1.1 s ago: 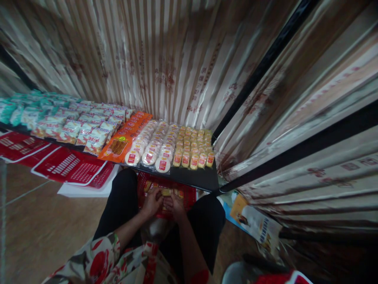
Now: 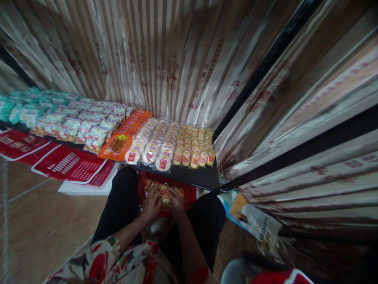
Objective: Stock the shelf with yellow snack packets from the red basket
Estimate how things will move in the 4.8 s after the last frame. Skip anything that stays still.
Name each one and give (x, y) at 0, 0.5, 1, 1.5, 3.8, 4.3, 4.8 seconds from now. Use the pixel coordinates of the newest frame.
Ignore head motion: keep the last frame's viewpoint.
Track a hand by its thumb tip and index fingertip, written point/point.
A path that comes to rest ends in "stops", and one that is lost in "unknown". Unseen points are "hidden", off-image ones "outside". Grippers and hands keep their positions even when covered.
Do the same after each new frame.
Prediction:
yellow snack packet with red label: (165, 196) (164, 197) (163, 197) (162, 196) (157, 196) (161, 194) (169, 195)
left hand: (159, 199)/(165, 193) (158, 199)/(162, 191) (157, 198)/(162, 189) (157, 201)/(161, 190) (153, 196)/(157, 198) (159, 199)/(160, 198) (165, 204)/(165, 198)

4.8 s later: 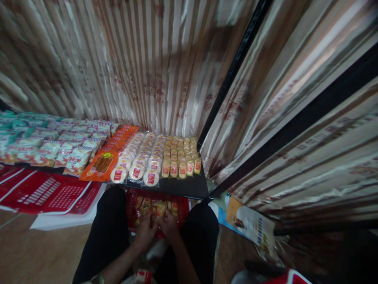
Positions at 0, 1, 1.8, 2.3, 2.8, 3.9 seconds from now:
yellow snack packet with red label: (159, 211) (190, 186) (199, 176) (199, 172) stops
left hand: (156, 221)/(156, 215) (184, 194)/(187, 190) (195, 184)/(196, 180) (196, 181)/(199, 179) (195, 181)/(198, 179) (184, 210)/(188, 199)
right hand: (157, 217)/(160, 213) (192, 192)/(195, 183) (199, 183)/(202, 174) unknown

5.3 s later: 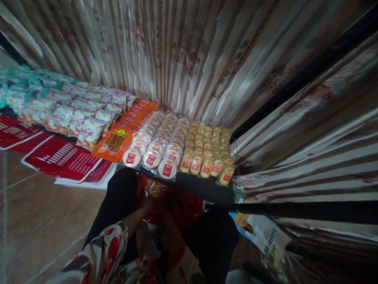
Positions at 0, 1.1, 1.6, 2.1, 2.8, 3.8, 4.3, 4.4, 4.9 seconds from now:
yellow snack packet with red label: hidden hidden (167, 204) (163, 200) (157, 200) stops
left hand: (160, 199)/(158, 195) (165, 211)/(171, 199) (160, 223)/(169, 207) (156, 214)/(160, 198) (154, 202)/(155, 194) stops

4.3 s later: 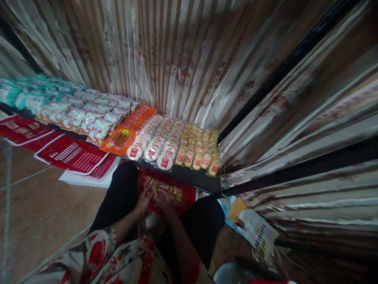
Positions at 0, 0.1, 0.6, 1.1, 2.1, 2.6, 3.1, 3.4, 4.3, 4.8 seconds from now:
yellow snack packet with red label: (155, 190) (155, 190) (154, 190) (153, 189) (152, 188) (152, 188) (152, 189) (152, 191) (159, 189) (172, 190)
right hand: (155, 196)/(156, 190) (156, 196)/(157, 190) (158, 194)/(157, 188) (157, 194)/(156, 187) (158, 193)/(157, 187) (159, 193)/(157, 187) (158, 192)/(157, 188) (159, 192)/(158, 188) (162, 192)/(161, 188) (175, 197)/(174, 189)

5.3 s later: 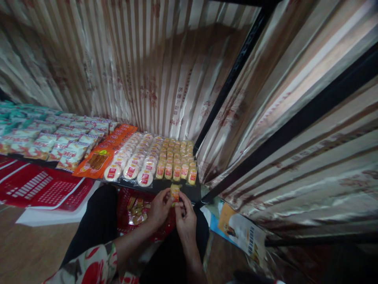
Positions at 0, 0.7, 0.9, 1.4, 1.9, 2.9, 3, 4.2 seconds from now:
yellow snack packet with red label: (175, 193) (185, 181) (186, 178) (186, 177) (186, 177) hidden hidden (179, 170)
left hand: (172, 198)/(172, 190) (182, 183)/(183, 180) (183, 182)/(183, 178) (183, 182)/(182, 176) (182, 182)/(183, 176) (185, 180)/(186, 169) (184, 180)/(186, 169) (176, 149)/(175, 145)
right hand: (178, 203)/(178, 193) (185, 193)/(185, 182) (186, 191)/(186, 180) (186, 190)/(185, 182) (192, 183)/(194, 176) (192, 175)/(196, 169) (192, 175)/(197, 170) (179, 147)/(181, 142)

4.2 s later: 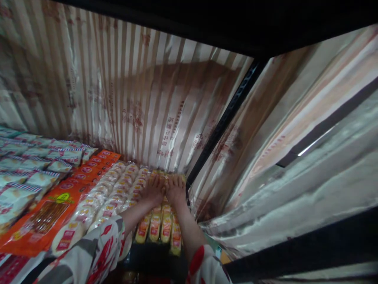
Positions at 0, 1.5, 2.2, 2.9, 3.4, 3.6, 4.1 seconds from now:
left hand: (163, 188)/(163, 180) (165, 186)/(165, 178) (165, 186)/(163, 178) (166, 189)/(166, 182) (166, 189)/(167, 181) (164, 191)/(164, 182) (159, 199)/(158, 189)
right hand: (167, 184)/(170, 177) (168, 182)/(170, 177) (168, 182)/(170, 177) (169, 185)/(171, 178) (169, 185)/(172, 179) (169, 186)/(171, 179) (170, 191)/(173, 184)

